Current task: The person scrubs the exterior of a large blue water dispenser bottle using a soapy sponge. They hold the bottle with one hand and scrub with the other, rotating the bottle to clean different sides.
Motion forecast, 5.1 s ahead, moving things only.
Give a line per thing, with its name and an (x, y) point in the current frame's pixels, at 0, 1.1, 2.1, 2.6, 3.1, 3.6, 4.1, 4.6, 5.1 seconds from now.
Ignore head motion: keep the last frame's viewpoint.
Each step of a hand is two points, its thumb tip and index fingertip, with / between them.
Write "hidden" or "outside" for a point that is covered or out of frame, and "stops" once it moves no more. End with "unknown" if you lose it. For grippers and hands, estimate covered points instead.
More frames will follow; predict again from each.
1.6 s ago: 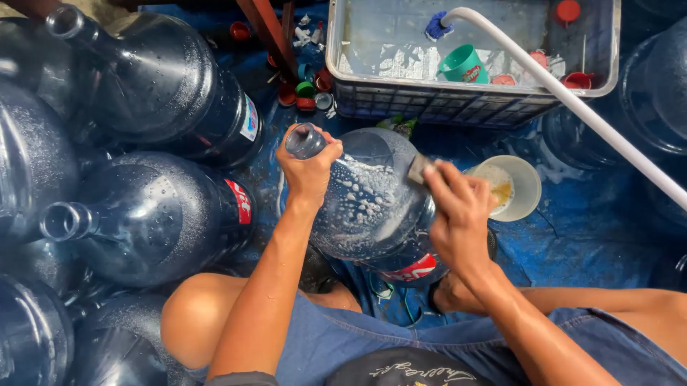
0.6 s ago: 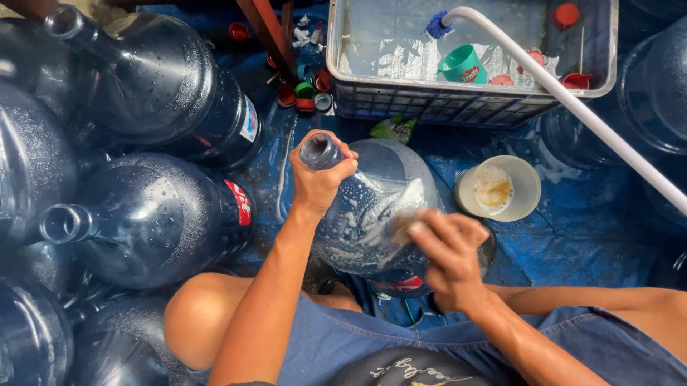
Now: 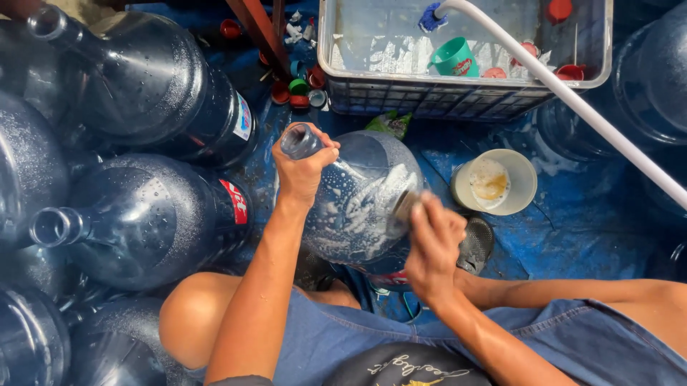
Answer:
large blue water bottle: (363, 202) (363, 201) (375, 203) (376, 216) (371, 212) (368, 209) (364, 201) (362, 196) (358, 203)
dark scrubbing sponge: (406, 208) (425, 181) (351, 240) (402, 167) (382, 199) (491, 184) (436, 178) (376, 237) (419, 191)
left hand: (339, 150)/(323, 137) (335, 149)/(322, 139) (354, 158)/(345, 147) (365, 163)/(351, 157) (356, 155)/(331, 146) (329, 158)/(309, 135) (325, 133)/(300, 120) (310, 138)/(286, 124) (321, 140)/(303, 126)
right hand: (418, 228)/(412, 209) (431, 203)/(432, 178) (394, 255)/(343, 240) (430, 192)/(398, 163) (417, 222)/(378, 200) (504, 187)/(506, 186) (447, 198)/(447, 171) (392, 256)/(373, 243) (432, 211)/(416, 191)

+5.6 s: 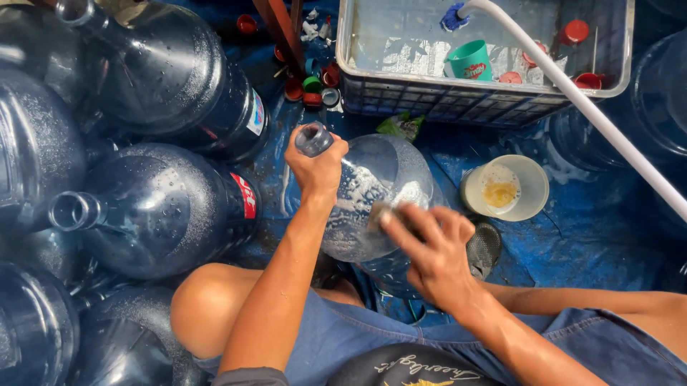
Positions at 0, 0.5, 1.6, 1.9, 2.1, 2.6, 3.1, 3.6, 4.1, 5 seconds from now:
large blue water bottle: (376, 206) (382, 210) (384, 208) (384, 211) (386, 213) (392, 211) (393, 215) (396, 214) (389, 208) (370, 199)
dark scrubbing sponge: (383, 218) (413, 204) (438, 204) (412, 229) (417, 178) (398, 233) (423, 171) (382, 211) (505, 181) (424, 210)
left hand: (342, 146)/(327, 132) (355, 149)/(341, 136) (352, 148)/(339, 134) (357, 151)/(344, 138) (365, 152)/(356, 136) (378, 159)/(370, 139) (397, 144)/(379, 145) (400, 146)/(379, 150) (369, 144)/(342, 127) (346, 135)/(325, 121)
right hand: (415, 254)/(385, 221) (445, 233)/(413, 205) (455, 225)/(445, 206) (438, 258)/(413, 230) (437, 208)/(413, 177) (449, 262)/(403, 233) (444, 207)/(422, 172) (413, 245)/(379, 209) (509, 193)/(510, 179) (435, 227)/(426, 208)

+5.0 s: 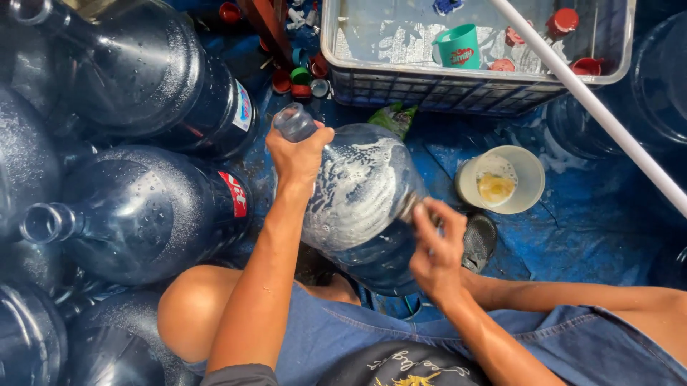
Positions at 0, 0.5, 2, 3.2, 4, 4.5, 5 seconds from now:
large blue water bottle: (359, 198) (362, 204) (364, 212) (362, 210) (368, 210) (362, 206) (365, 202)
dark scrubbing sponge: (414, 209) (409, 178) (380, 211) (425, 198) (424, 177) (417, 184) (349, 238)
left hand: (332, 132)/(309, 118) (339, 139)/(323, 126) (344, 148)/(332, 134) (344, 147)/(329, 134) (346, 145)/(334, 134) (334, 141)/(316, 130) (330, 138)/(309, 129)
right hand: (426, 227)/(416, 209) (424, 209)/(415, 183) (418, 238)/(378, 213) (435, 219)/(432, 199) (442, 206)/(429, 176) (424, 212)/(423, 187) (381, 266)/(349, 245)

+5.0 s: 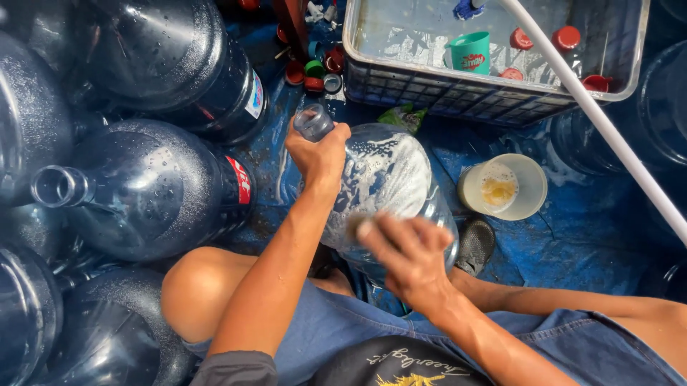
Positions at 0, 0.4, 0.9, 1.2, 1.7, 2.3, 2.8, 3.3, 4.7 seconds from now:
large blue water bottle: (376, 195) (384, 194) (382, 201) (384, 203) (388, 204) (382, 194) (383, 193) (380, 202) (377, 192)
dark scrubbing sponge: (362, 227) (361, 207) (400, 179) (386, 216) (445, 170) (490, 188) (388, 197) (410, 159) (416, 186)
left hand: (347, 129)/(327, 119) (354, 131)/(333, 125) (353, 140)/(335, 129) (362, 145)/(345, 131) (361, 148)/(346, 134) (358, 127)/(338, 102) (373, 117)/(353, 108) (381, 136)/(363, 122) (356, 124)/(338, 112)
right hand: (392, 257)/(362, 234) (392, 246)/(360, 208) (429, 211)/(402, 177) (425, 252)/(390, 214) (465, 198)/(443, 173) (491, 195)/(483, 187) (428, 229)/(390, 203) (447, 189)/(410, 162) (438, 225)/(419, 197)

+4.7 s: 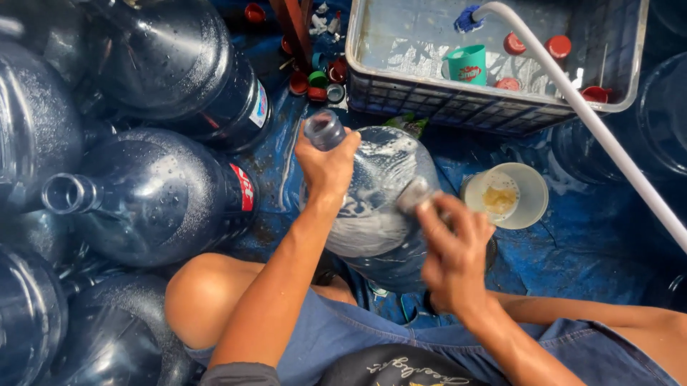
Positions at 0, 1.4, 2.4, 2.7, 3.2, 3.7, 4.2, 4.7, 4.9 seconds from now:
dark scrubbing sponge: (415, 196) (419, 199) (389, 211) (360, 236) (432, 200) (434, 175) (393, 218) (432, 219) (411, 227)
left hand: (357, 135)/(339, 124) (349, 138)/(333, 125) (359, 142)/(345, 131) (360, 142)/(345, 132) (358, 154)/(349, 141) (374, 154)/(363, 134) (364, 154)/(353, 135) (358, 153)/(345, 132) (359, 152)/(347, 132)
right hand: (438, 234)/(419, 207) (430, 225)/(423, 206) (431, 238)/(401, 211) (391, 272)/(367, 241) (454, 238)/(437, 205) (461, 215)/(442, 176) (428, 254)/(403, 224) (441, 236)/(435, 223) (419, 251)/(414, 233)

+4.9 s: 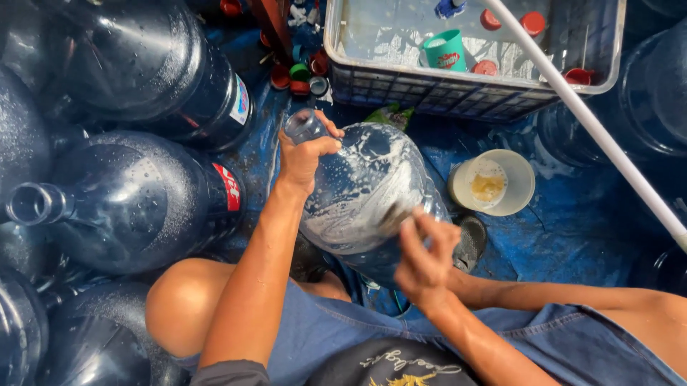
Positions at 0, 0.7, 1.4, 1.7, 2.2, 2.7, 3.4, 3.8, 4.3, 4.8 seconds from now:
large blue water bottle: (367, 196) (366, 197) (369, 200) (370, 195) (371, 194) (365, 191) (362, 194) (361, 193) (359, 195) (353, 190)
dark scrubbing sponge: (397, 220) (391, 226) (486, 175) (445, 177) (366, 213) (417, 170) (412, 194) (421, 167) (416, 155) (409, 169)
left hand: (342, 145)/(328, 125) (336, 144)/(321, 125) (358, 130)/(334, 116) (344, 128)/(325, 114) (338, 132)/(326, 116) (330, 130)/(316, 117) (327, 129)/(315, 117) (328, 131)/(315, 118) (325, 132)/(311, 118) (313, 129)/(294, 117)
right hand: (406, 243)/(400, 226) (415, 238)/(399, 221) (497, 182)/(497, 172) (456, 205)/(456, 176) (402, 244)/(366, 223) (435, 200)/(424, 178) (423, 211)/(418, 196) (432, 191)/(433, 173) (425, 178)/(427, 155) (416, 198)/(413, 179)

